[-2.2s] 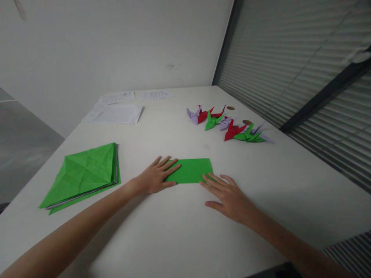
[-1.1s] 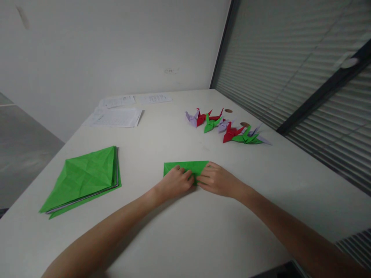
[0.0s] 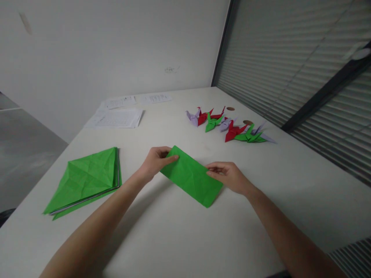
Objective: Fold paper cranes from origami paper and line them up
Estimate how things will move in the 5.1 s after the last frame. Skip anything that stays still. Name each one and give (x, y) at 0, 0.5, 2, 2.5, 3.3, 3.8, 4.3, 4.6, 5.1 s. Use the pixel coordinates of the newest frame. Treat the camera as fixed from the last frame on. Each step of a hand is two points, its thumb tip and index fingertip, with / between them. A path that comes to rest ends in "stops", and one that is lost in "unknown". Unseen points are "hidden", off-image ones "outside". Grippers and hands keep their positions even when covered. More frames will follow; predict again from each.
green origami paper: (191, 175) (194, 159) (190, 180) (190, 180) (189, 179) (190, 179) (190, 175) (190, 171) (194, 169)
left hand: (180, 156)/(178, 154) (169, 145)/(170, 148) (196, 186)/(196, 173) (195, 186)/(197, 171) (197, 189)/(195, 169) (198, 190)/(196, 167) (198, 192)/(193, 186) (194, 188)/(189, 186) (188, 178)/(193, 177)
right hand: (207, 172)/(204, 168) (221, 153)/(221, 157) (209, 167)/(207, 163) (206, 175)/(207, 172) (198, 190)/(207, 195) (202, 192)/(200, 188) (201, 189)/(200, 188) (202, 187)/(200, 188) (210, 184)/(201, 170)

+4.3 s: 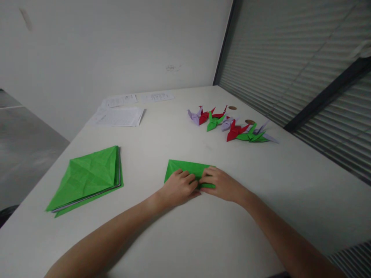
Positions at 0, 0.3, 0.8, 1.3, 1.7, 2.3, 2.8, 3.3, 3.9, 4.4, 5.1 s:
green origami paper: (191, 175) (191, 170) (195, 168) (200, 173) (199, 170) (205, 175) (208, 177) stops
left hand: (200, 192)/(194, 185) (195, 188)/(190, 185) (189, 178)/(194, 176) (191, 186)/(196, 183) (197, 188)/(193, 192) (213, 228)/(214, 196) (213, 229)/(217, 193) (214, 216)/(211, 187) (207, 203)/(205, 184) (207, 202)/(207, 184) (219, 227)/(219, 196)
right hand: (202, 188)/(201, 187) (203, 186)/(201, 187) (211, 183)/(202, 169) (214, 181)/(204, 177) (214, 172)/(210, 175) (211, 164)/(211, 169) (209, 165)/(212, 166) (207, 166)/(213, 166) (205, 166)/(213, 165) stops

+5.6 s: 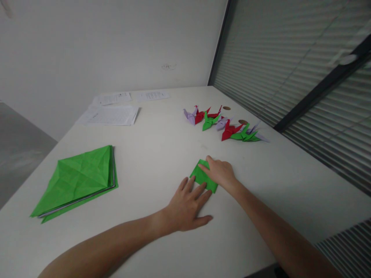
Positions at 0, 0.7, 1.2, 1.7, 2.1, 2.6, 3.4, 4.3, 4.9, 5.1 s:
right hand: (198, 163)/(208, 163) (200, 163)/(208, 162) (200, 164)/(207, 162) (200, 164)/(207, 162) (200, 165)/(207, 162) (201, 165)/(207, 162) (204, 162)/(209, 161) (199, 170)/(191, 162) (197, 166)/(195, 151) (200, 161)/(201, 147)

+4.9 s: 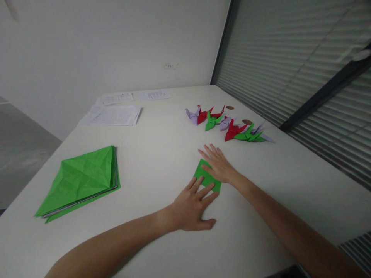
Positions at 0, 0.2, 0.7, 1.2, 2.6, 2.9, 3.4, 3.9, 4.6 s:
green origami paper: (208, 176) (208, 174) (193, 166) (192, 163) (191, 165) (192, 168) stops
left hand: (215, 224)/(219, 193) (216, 224)/(218, 193) (196, 180)/(195, 177) (195, 183)/(194, 183) (195, 183)/(191, 179) (197, 191)/(200, 182) (201, 201)/(200, 192) (199, 197)/(197, 194) (197, 195)/(196, 196)
right hand: (200, 167)/(198, 151) (203, 162)/(204, 148) (200, 180)/(199, 173) (202, 170)/(199, 171) (209, 175)/(201, 177) (212, 179)/(207, 180) (204, 166)/(203, 167) (203, 164)/(202, 165) (202, 163)/(202, 165)

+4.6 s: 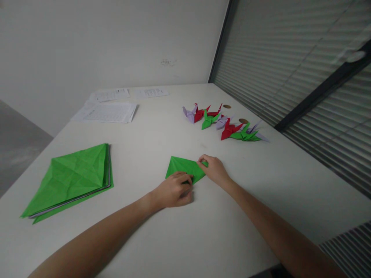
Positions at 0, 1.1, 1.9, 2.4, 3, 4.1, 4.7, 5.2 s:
left hand: (192, 194)/(190, 195) (187, 187)/(196, 189) (190, 192)/(199, 185) (192, 192)/(201, 181) (200, 202)/(202, 178) stops

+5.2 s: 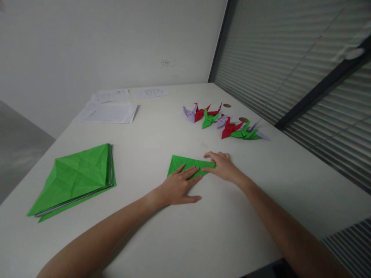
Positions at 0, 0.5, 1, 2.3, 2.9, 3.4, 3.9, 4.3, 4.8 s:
green origami paper: (188, 168) (188, 168) (188, 168) (189, 168) (189, 168) (190, 168) (182, 165) (182, 160) (200, 174)
right hand: (203, 167)/(205, 158) (204, 161)/(206, 160) (204, 161)/(206, 160) (216, 158)/(219, 152) (210, 163)/(211, 151) (215, 156)/(210, 154) (201, 174)/(197, 169) (204, 167)/(201, 157) (203, 166)/(199, 157)

